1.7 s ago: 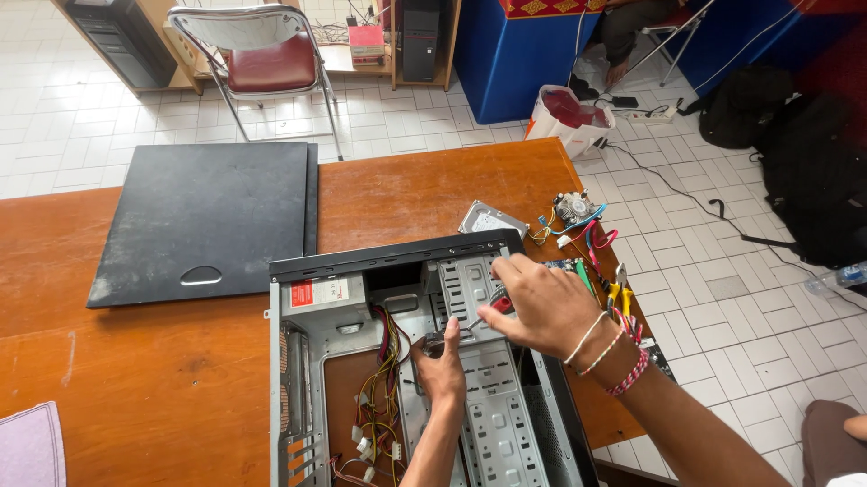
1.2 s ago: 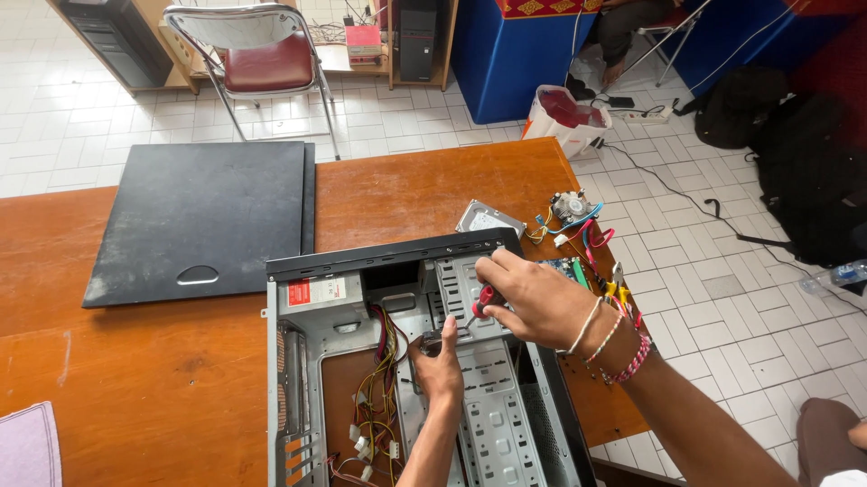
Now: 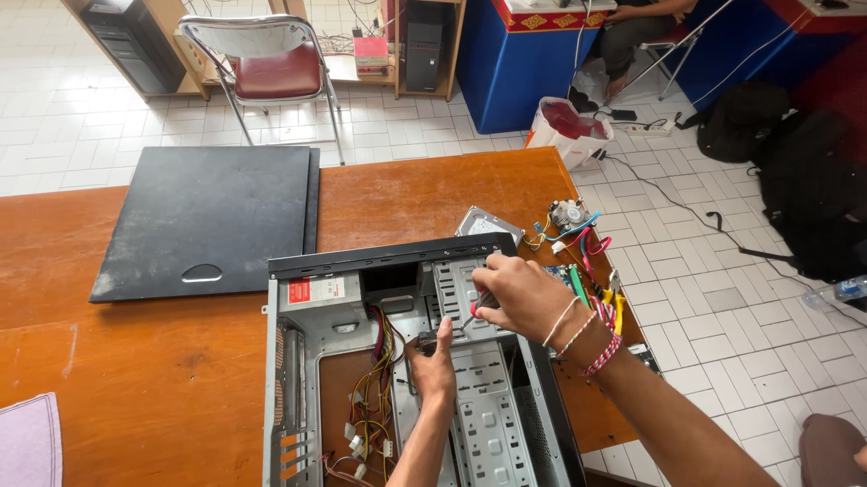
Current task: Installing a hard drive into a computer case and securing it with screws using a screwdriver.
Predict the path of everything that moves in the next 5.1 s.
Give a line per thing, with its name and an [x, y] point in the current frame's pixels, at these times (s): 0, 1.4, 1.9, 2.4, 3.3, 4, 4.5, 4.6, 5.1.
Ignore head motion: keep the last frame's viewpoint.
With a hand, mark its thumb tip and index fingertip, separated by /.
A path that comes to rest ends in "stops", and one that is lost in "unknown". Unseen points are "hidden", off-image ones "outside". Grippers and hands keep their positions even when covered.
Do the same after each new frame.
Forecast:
red and black screwdriver: [478, 307] [570, 365] [546, 372] [570, 392] hidden [556, 426] stops
open computer case: [415, 380] [409, 381] [388, 382] [382, 381] [381, 376] [387, 379] [392, 380] [389, 375] [384, 367]
hard drive: [489, 226] [489, 226] [489, 226] [489, 226] [489, 226] [484, 228] [501, 209] [503, 203] [429, 330]
left hand: [446, 322]/[421, 337] [313, 413]/[245, 396] [246, 429]/[246, 437] stops
right hand: [475, 317]/[487, 294] [592, 378]/[587, 373] [563, 382]/[548, 372] [587, 413]/[580, 404] [543, 407]/[555, 392] [499, 262]/[506, 224] [502, 241]/[530, 219] [504, 234]/[530, 216] [483, 368]/[460, 340]

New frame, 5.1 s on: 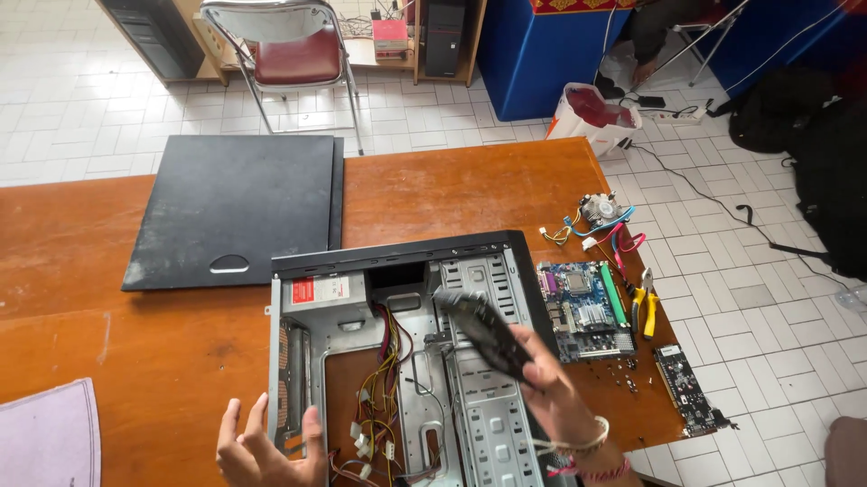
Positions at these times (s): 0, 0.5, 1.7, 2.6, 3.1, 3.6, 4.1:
hard drive: [488, 337] [479, 405] [464, 411] [432, 345] [405, 331] [438, 329] [437, 332]
left hand: [308, 408]/[264, 400] [466, 419]/[403, 370] [421, 398]/[402, 374] [406, 346]/[379, 327] [386, 320]/[364, 325] [431, 315]/[418, 318] [426, 319]/[423, 309]
right hand: [524, 369]/[496, 338] [518, 464]/[479, 394] [513, 407]/[502, 364] [467, 365]/[469, 318] [514, 310]/[530, 285] [523, 306]/[533, 288] [527, 305]/[535, 288]

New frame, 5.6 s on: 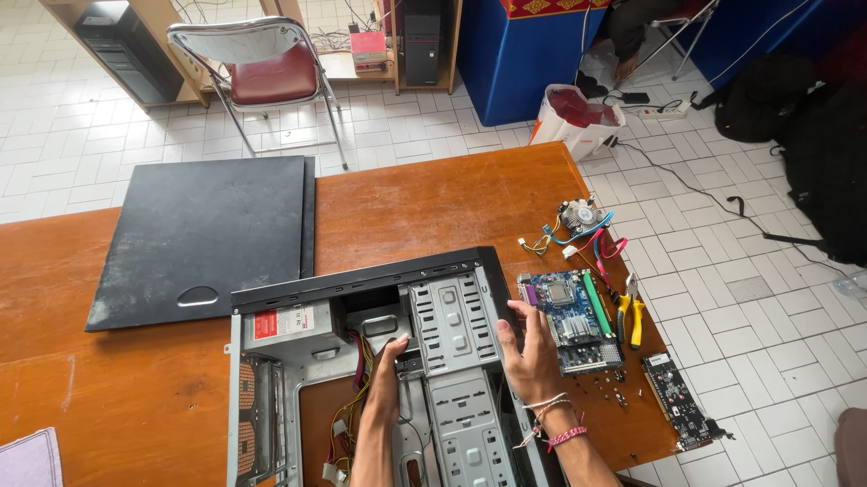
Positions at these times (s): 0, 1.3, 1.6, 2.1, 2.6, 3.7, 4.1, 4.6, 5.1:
small screw: hidden hidden hidden hidden hidden hidden [577, 384] [541, 372] hidden
right hand: [502, 323]/[509, 305] [505, 323]/[509, 306] [519, 324]/[521, 308] [594, 440]/[596, 432] [608, 424]/[612, 415] [579, 390]/[583, 385] [579, 395]/[591, 386] [542, 394]/[547, 374] [580, 402]/[582, 397]

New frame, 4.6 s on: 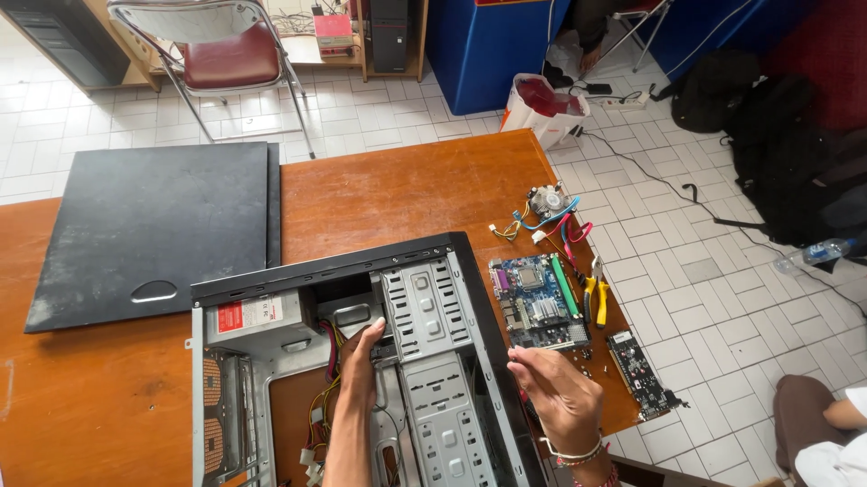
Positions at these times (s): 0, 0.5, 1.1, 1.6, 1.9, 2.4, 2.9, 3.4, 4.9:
small screw: hidden hidden hidden hidden hidden [543, 309] [451, 309] [448, 311] hidden
left hand: [383, 327]/[385, 317] [383, 325]/[385, 316] [383, 325]/[388, 318] [382, 325]/[383, 316] [381, 326]/[383, 317] [384, 326]/[386, 315] [383, 326]/[390, 316] [383, 324]/[393, 327] [383, 322]/[384, 342]
right hand: [513, 372]/[518, 352] [549, 380]/[551, 375] [546, 377]/[551, 375] [584, 369]/[582, 362] [566, 362]/[565, 351] [545, 320]/[545, 307] [457, 315]/[448, 268] [457, 319]/[443, 274] [457, 315]/[442, 296]

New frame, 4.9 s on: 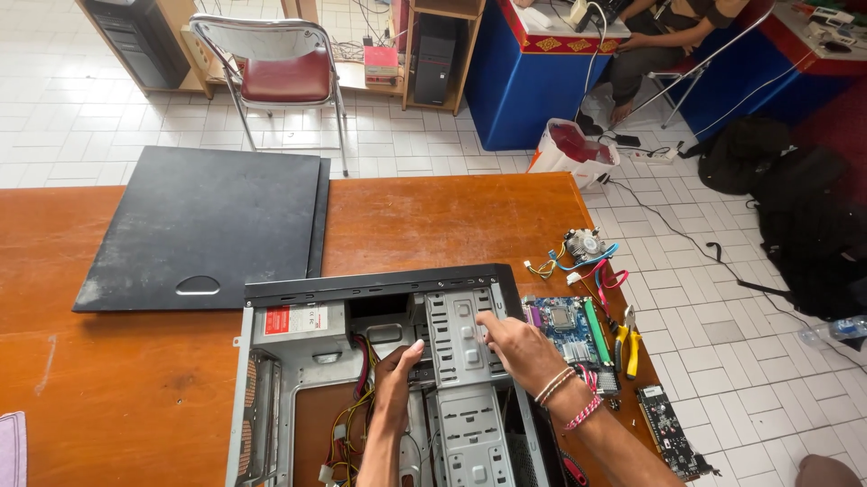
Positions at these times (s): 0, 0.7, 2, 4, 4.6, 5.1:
red and black screwdriver: [573, 468] [573, 468] [573, 468] [611, 418] [558, 351] [553, 350]
left hand: [421, 346]/[419, 366] [421, 347]/[426, 359] [421, 348]/[423, 337] [418, 348]/[422, 362] [419, 346]/[425, 343] [420, 346]/[425, 358]
right hand: [493, 348]/[481, 327] [496, 344]/[482, 331] [487, 345]/[477, 332] [631, 443]/[631, 397] [598, 366]/[574, 347] [600, 360]/[570, 347]

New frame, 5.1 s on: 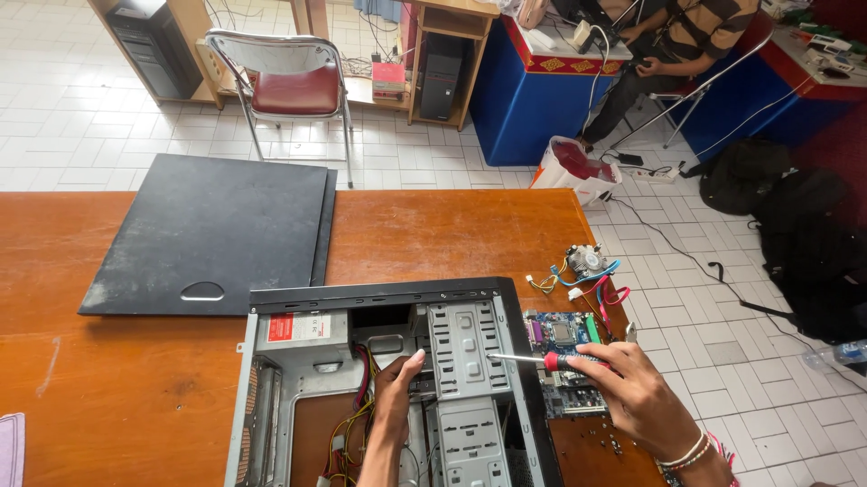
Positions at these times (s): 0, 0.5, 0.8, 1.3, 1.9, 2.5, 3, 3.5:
red and black screwdriver: [555, 361] [540, 355] [519, 342] [504, 342] [518, 329] [516, 331] [521, 331] [524, 332]
left hand: [422, 355]/[426, 368] [421, 355]/[423, 370] [422, 355]/[426, 358] [422, 357]/[427, 354] [420, 355]/[410, 379] [419, 355]/[423, 370] [419, 356]/[421, 370] [420, 355]/[413, 379]
right hand: [602, 374]/[572, 359] [602, 361]/[544, 349] [560, 355]/[532, 336] [497, 333]/[516, 312] [508, 330]/[534, 309] [525, 340]/[524, 316] [523, 346]/[531, 312] [521, 334]/[533, 315]

